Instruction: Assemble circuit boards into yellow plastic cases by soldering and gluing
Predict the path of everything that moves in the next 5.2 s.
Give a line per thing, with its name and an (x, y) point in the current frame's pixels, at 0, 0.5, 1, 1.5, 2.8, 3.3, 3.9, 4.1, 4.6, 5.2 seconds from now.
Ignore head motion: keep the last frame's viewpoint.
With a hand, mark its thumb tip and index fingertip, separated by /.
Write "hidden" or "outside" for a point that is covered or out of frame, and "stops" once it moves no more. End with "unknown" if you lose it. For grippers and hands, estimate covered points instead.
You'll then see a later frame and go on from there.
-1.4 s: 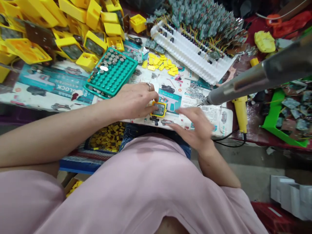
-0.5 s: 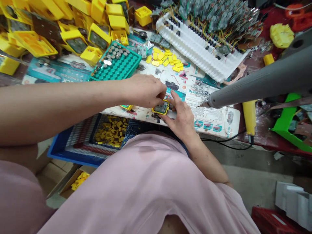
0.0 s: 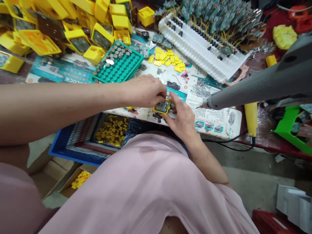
small grey and brown circuit board: (163, 106) (162, 105) (162, 105) (163, 104) (163, 110) (170, 106) (174, 112) (172, 115) (172, 109) (169, 106)
left hand: (162, 97)/(162, 99) (160, 95)/(161, 97) (155, 107)/(165, 91) (158, 107)/(169, 82) (154, 107)/(171, 80) (154, 108)/(170, 82) (155, 109)/(170, 84) (156, 109)/(170, 83) (157, 110)/(169, 84) (156, 111)/(169, 94)
right hand: (162, 112)/(168, 92) (162, 112)/(164, 98) (164, 112)/(163, 101) (161, 109)/(164, 101) (163, 108)/(167, 109) (171, 105)/(171, 100) (176, 114)/(177, 110) (178, 119)/(176, 116) (178, 115)/(175, 111) (177, 113)/(173, 110)

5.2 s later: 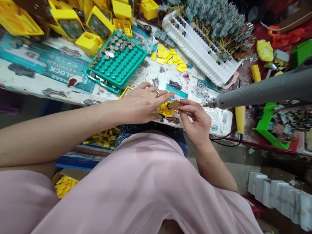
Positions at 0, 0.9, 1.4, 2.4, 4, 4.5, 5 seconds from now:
small grey and brown circuit board: (175, 105) (158, 95) (162, 97) hidden (153, 104) hidden hidden
yellow soldering gun: (240, 116) (240, 116) (240, 116) (240, 116) (257, 153) (265, 153) (275, 154)
left hand: (159, 110)/(173, 93) (158, 94)/(155, 92) (161, 101)/(168, 97) (162, 104)/(160, 104) unknown
right hand: (182, 113)/(178, 110) (164, 116)/(170, 95) (164, 115)/(171, 97) (243, 130)/(241, 128) (245, 134)/(259, 120) unknown

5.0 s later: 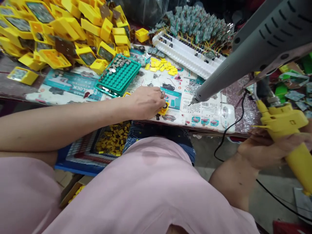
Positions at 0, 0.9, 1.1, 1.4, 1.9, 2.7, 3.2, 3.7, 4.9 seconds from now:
yellow soldering gun: (292, 143) (247, 159) (236, 151) (219, 137) (213, 139) (207, 140) hidden hidden (196, 147)
small round black speaker: (165, 105) (155, 94) hidden hidden hidden hidden hidden hidden hidden
left hand: (159, 107)/(156, 107) (150, 93)/(151, 92) (151, 90)/(155, 87) (155, 103)/(153, 101) (153, 103)/(151, 105) (154, 104)/(152, 105) (154, 106)/(154, 107) stops
right hand: (298, 137)/(299, 109) (244, 157)/(248, 141) unknown

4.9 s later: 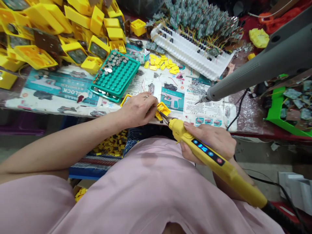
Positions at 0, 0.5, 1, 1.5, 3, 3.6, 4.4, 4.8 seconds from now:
small yellow plastic case: (162, 111) (162, 111) (163, 110) (163, 111) (165, 104) (163, 107) stops
yellow soldering gun: (205, 151) (203, 152) (203, 151) hidden (224, 144) (226, 124) (221, 126) (218, 128)

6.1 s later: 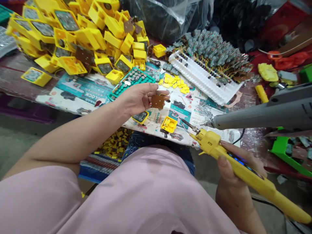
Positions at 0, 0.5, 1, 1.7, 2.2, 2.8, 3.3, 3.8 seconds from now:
small yellow plastic case: (169, 125) (169, 125) (168, 112) (161, 104) (161, 106) (162, 122) (163, 122) (168, 123)
small grey and brown circuit board: (158, 101) hidden hidden hidden hidden (153, 105) stops
yellow soldering gun: (235, 165) (234, 163) (238, 168) (231, 167) (228, 166) (230, 167) (262, 191) outside
left hand: (159, 86)/(159, 91) (162, 97)/(162, 96) (167, 120)/(169, 102) (154, 102)/(163, 102) (157, 106)/(164, 104) (159, 126)/(165, 114) (161, 128)/(167, 110) (169, 129)/(173, 111)
right hand: (216, 153)/(223, 143) (216, 154)/(223, 144) (221, 159)/(228, 149) (216, 155)/(218, 150) (213, 155)/(216, 149) (213, 155)/(217, 148) (250, 182)/(246, 171) outside

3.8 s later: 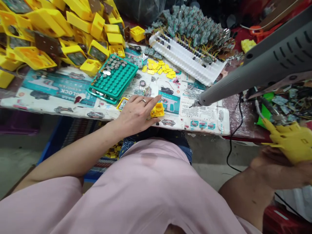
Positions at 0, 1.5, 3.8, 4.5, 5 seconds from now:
yellow soldering gun: (300, 144) (272, 141) hidden (244, 145) (223, 132)
left hand: (159, 117)/(160, 97) (151, 114)/(149, 117) (138, 92)/(141, 92) (146, 110)/(151, 115) (151, 111)/(150, 115)
right hand: outside (269, 134)/(271, 122) unknown

